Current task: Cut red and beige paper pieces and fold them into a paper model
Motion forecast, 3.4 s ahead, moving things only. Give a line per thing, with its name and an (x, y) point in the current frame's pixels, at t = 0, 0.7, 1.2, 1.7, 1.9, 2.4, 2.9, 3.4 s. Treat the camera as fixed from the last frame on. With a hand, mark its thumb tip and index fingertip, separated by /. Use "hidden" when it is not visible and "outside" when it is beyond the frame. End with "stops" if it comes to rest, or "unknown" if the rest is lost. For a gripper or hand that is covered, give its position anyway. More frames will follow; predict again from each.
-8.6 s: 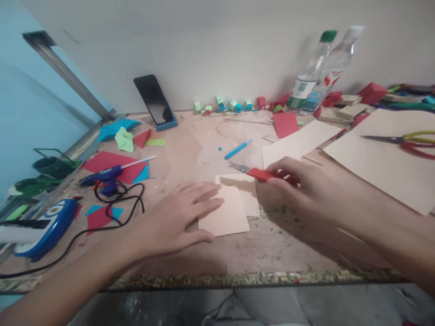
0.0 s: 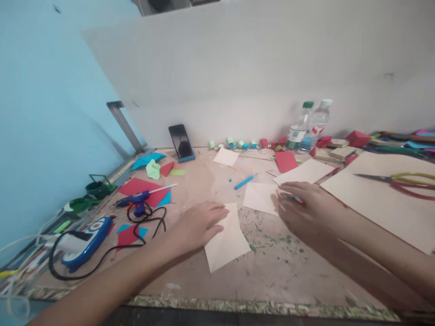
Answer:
folded beige paper: (226, 239) (216, 234) (217, 232) (217, 232) (219, 234) (218, 218) (226, 160) (231, 160)
beige paper square: (261, 197) (262, 194) (231, 159) (231, 159) (231, 159) (231, 159) hidden hidden
blue pen: (245, 182) (245, 182) (245, 182) (243, 176) (237, 154) (233, 157) (240, 156) (241, 153)
left hand: (223, 228)/(227, 216) (212, 244)/(216, 212) (210, 241)/(218, 210) (215, 233)/(215, 215) (217, 235)/(216, 218) (212, 215)/(216, 201) (220, 147)/(215, 147) (224, 147)/(219, 146)

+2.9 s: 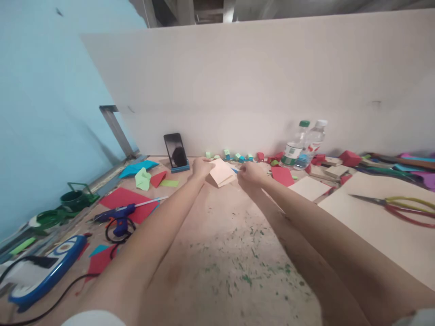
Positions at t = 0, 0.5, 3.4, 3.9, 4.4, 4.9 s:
blue pen: (236, 170) (236, 168) (227, 174) stops
large red paper sheet: hidden hidden (296, 286) (218, 285) (233, 288) (223, 278)
left hand: (215, 159)/(211, 158) (220, 158)/(215, 157) outside outside outside (202, 309)/(194, 270)
right hand: (237, 174)/(239, 169) (241, 173)/(244, 168) outside outside outside outside/(258, 315)

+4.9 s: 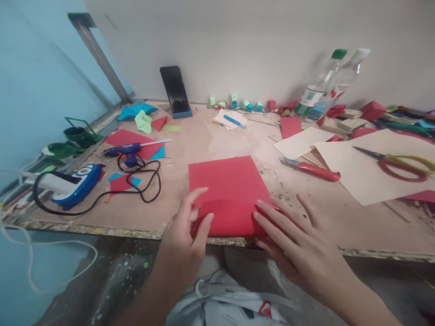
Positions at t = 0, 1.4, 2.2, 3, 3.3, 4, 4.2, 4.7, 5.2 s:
large red paper sheet: (228, 197) (224, 191) (225, 190) (221, 191) (221, 192) (219, 193) (219, 190) (226, 188) (230, 179)
left hand: (210, 213)/(202, 192) (212, 235)/(210, 219) (230, 229)/(226, 202) (227, 232)/(220, 204) (235, 242)/(228, 206) (255, 260)/(241, 217) (252, 257)/(236, 216) (207, 205)/(210, 190) (247, 233)/(241, 201)
right hand: (264, 235)/(255, 218) (244, 229)/(238, 206) (244, 230)/(237, 206) (243, 232)/(234, 208) (243, 231)/(233, 208) (248, 226)/(236, 206) (247, 227)/(236, 206) (245, 223)/(236, 200) (247, 215)/(241, 194)

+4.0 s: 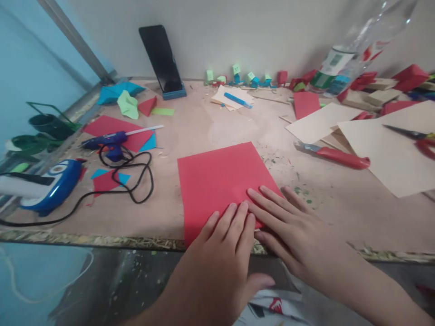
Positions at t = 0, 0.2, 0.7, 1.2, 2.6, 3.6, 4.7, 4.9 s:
large red paper sheet: (224, 190) (224, 187) (233, 183) (237, 172) (235, 175) (239, 176) (238, 179) (237, 181)
left hand: (274, 277)/(252, 218) (270, 274)/(246, 216) (211, 206)/(213, 185) (261, 239)/(251, 198) (274, 258)/(250, 209) (224, 260)/(218, 224) (218, 207)/(211, 172) (216, 210)/(208, 173)
right hand: (261, 229)/(245, 205) (260, 230)/(245, 205) (257, 225)/(245, 198) (258, 215)/(250, 190) (258, 215)/(250, 191) (240, 259)/(228, 218) (290, 186)/(272, 169) (296, 167)/(283, 147)

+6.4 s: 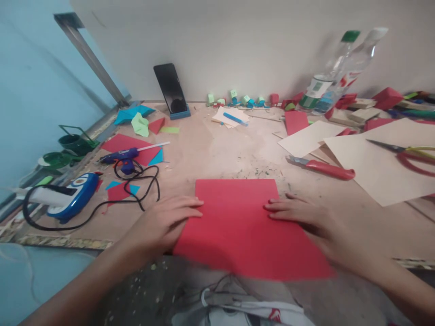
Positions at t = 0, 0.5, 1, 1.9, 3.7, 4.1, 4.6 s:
large red paper sheet: (241, 226) (239, 190) (246, 190) (234, 195) (257, 189) (275, 208) (287, 260)
left hand: (190, 217)/(202, 218) (204, 205)/(196, 215) (207, 203)/(197, 212) (237, 185)/(235, 177) (229, 156)/(233, 164) (222, 148)/(226, 164) (213, 179)/(212, 199)
right hand: (284, 222)/(268, 218) (280, 201)/(293, 162) (268, 219)/(259, 216) (252, 218)/(239, 203) unknown

